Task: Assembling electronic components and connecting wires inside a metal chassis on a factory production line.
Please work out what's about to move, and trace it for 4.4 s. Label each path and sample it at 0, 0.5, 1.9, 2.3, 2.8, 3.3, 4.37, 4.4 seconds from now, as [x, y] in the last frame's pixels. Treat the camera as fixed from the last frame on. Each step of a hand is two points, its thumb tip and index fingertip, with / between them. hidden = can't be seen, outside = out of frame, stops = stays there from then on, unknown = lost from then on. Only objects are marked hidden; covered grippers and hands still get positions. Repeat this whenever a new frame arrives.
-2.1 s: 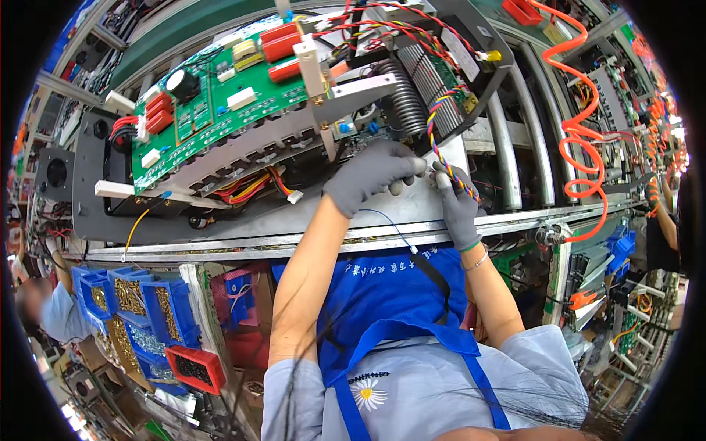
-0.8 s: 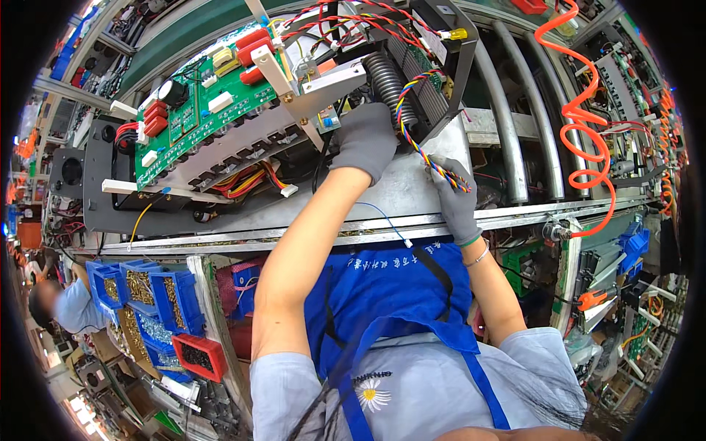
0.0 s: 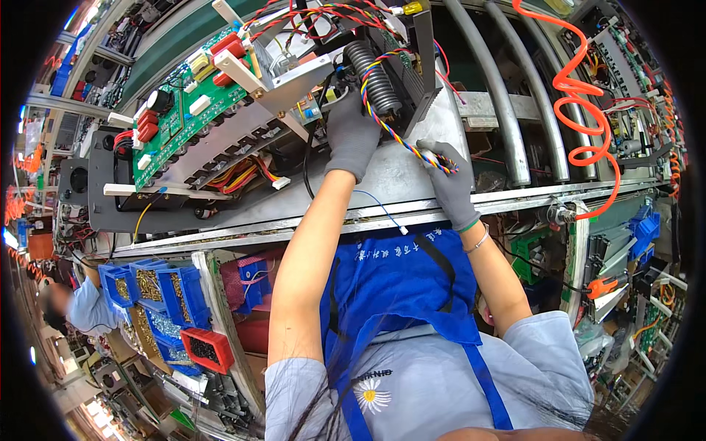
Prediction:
twisted multicolored wire harness: [374, 115] [347, 105] [398, 108] [419, 108] [420, 109] [413, 113] [470, 74] [469, 73]
left hand: [372, 105]/[366, 98] [378, 108]/[373, 104] [400, 144]/[395, 133] [382, 173]/[397, 172] [374, 178]/[375, 161] [369, 170]/[366, 146] [381, 165]/[370, 145] [381, 165]/[370, 145]
right hand: [424, 157]/[422, 144] [396, 158]/[392, 136] [415, 162]/[415, 161] [412, 148]/[396, 137] [389, 178]/[386, 174] [378, 173]/[366, 158] [391, 117]/[396, 112] [389, 117]/[393, 112]

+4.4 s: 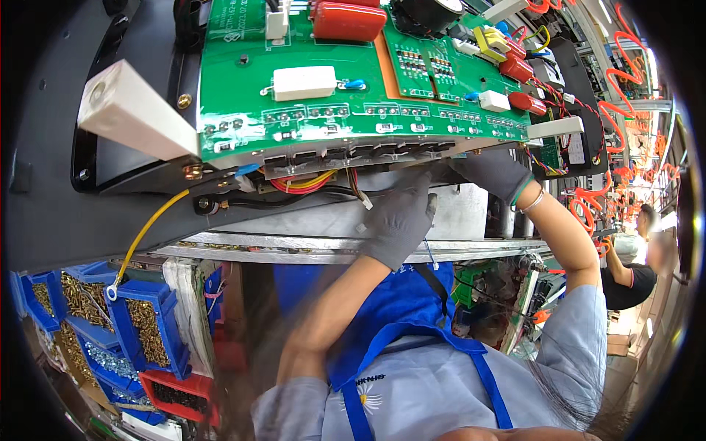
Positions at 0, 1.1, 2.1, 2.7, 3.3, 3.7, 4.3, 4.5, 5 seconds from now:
twisted multicolored wire harness: [543, 166] [527, 149] hidden hidden hidden hidden hidden hidden hidden
left hand: [431, 201]/[423, 176] [428, 189]/[416, 173] [447, 180]/[428, 177] [428, 158]/[419, 162] [435, 163]/[424, 171] [431, 167]/[419, 177] [433, 168]/[421, 179] [438, 169]/[426, 179] [433, 168]/[418, 179]
right hand: [454, 160]/[457, 155] [441, 152]/[437, 149] [553, 355]/[560, 357] [533, 372]/[526, 378] [546, 385]/[546, 385] [519, 373]/[519, 374] [543, 385]/[543, 384] [553, 390]/[557, 387] [530, 383]/[531, 384]

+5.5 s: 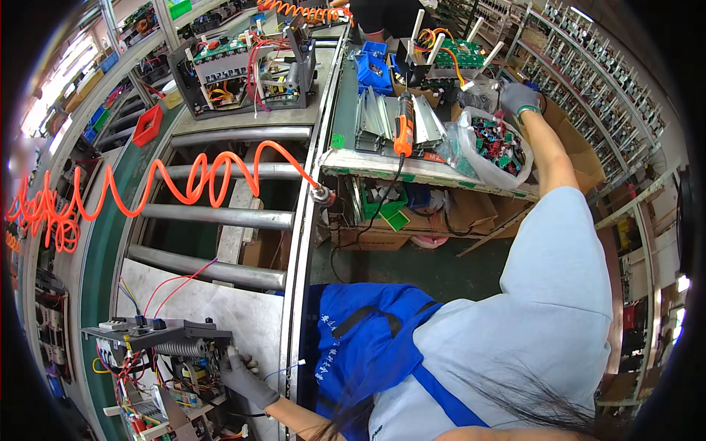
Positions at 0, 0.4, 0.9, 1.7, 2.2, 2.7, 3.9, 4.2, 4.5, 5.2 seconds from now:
small green circuit board with wires and red coil: hidden hidden [314, 240] [244, 373] [245, 388] [241, 373] [240, 369] [241, 367] [240, 363] [232, 357]
left hand: [227, 347]/[237, 353] [225, 344]/[236, 352] [240, 349]/[234, 344] [253, 374]/[237, 365] [250, 386]/[234, 379] [249, 373]/[230, 374] [252, 366]/[234, 371] [253, 363]/[236, 367] [252, 359]/[234, 365] [269, 360]/[229, 383]
right hand: [505, 95]/[512, 95] [511, 105]/[517, 102] [348, 228]/[351, 223] [269, 371]/[285, 379] [249, 346]/[247, 334] [235, 356]/[240, 359] [236, 358]/[243, 357] [236, 358]/[244, 356] [235, 352]/[244, 352] [223, 341]/[229, 354]

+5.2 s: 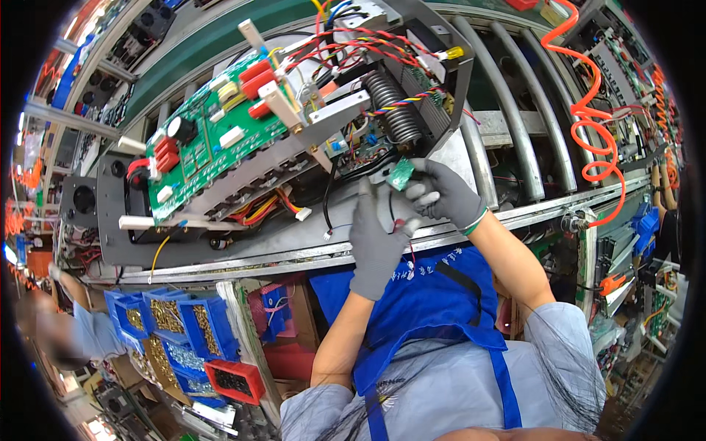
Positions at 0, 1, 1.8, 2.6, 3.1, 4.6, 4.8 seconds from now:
small green circuit board with wires and red coil: [400, 174] [432, 178] stops
left hand: [415, 219]/[365, 179] [369, 212]/[370, 198] [378, 160]/[378, 144] [381, 169]/[378, 158] [378, 168]/[375, 160] [381, 172]/[374, 155] [379, 169]/[374, 161]
right hand: [412, 158]/[398, 168] [392, 236]/[378, 203] [394, 184]/[394, 177] [390, 158]/[387, 151] [391, 156]/[386, 148] [382, 159]/[378, 152] [382, 157]/[378, 149]

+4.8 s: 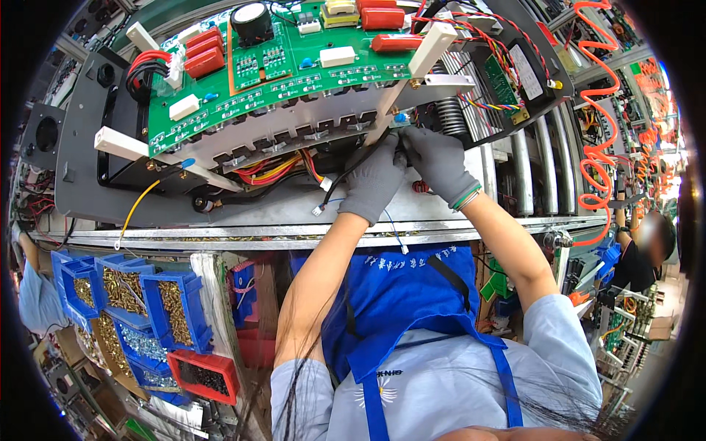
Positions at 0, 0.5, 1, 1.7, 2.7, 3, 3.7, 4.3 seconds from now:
small green circuit board with wires and red coil: [453, 174] [453, 174] [453, 174] [441, 184] [424, 183] [417, 183] stops
left hand: [401, 154]/[395, 145] [404, 156]/[397, 139] [394, 164]/[388, 140] [435, 198]/[429, 178] [348, 183]/[337, 162] [371, 184]/[360, 161] [398, 191]/[378, 162] [368, 181]/[366, 168]
right hand: [408, 143]/[405, 134] [415, 162]/[409, 136] [401, 176]/[404, 140] [444, 166]/[443, 167] [399, 127]/[398, 115] [386, 108]/[376, 118] [410, 190]/[400, 176] [384, 177]/[384, 168]

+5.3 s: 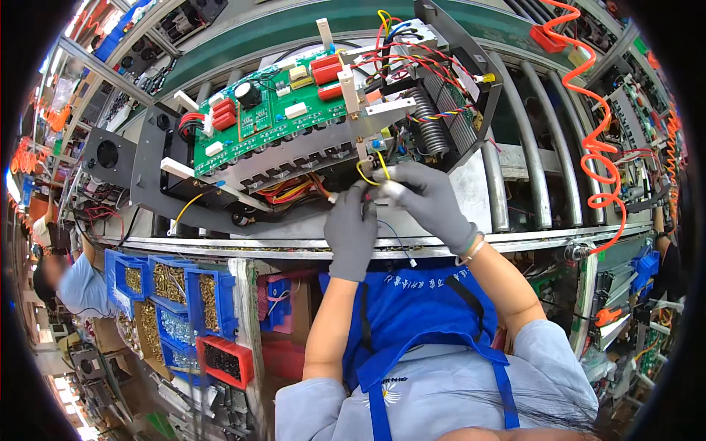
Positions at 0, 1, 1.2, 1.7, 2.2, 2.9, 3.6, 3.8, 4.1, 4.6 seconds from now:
yellow wire with ring terminal: [373, 180] [410, 172] [394, 179] [405, 187] [404, 184] [412, 178] [413, 170] [412, 175] [409, 179] [414, 175]
left hand: [371, 205]/[363, 186] [364, 190]/[366, 177] [341, 197]/[340, 182] [373, 215]/[368, 193] [192, 325]/[181, 317] [209, 327]/[203, 313] [193, 315]/[186, 297] [251, 289]/[233, 264] [413, 243]/[403, 214] [417, 236]/[402, 217]
right hand: [387, 189]/[380, 179] [429, 175]/[417, 160] [415, 208]/[403, 199] [431, 233]/[422, 223] [422, 235]/[419, 231] [430, 228]/[422, 220] [420, 209]/[407, 209] [416, 219]/[405, 222] [429, 220]/[423, 222] [429, 218]/[424, 222]

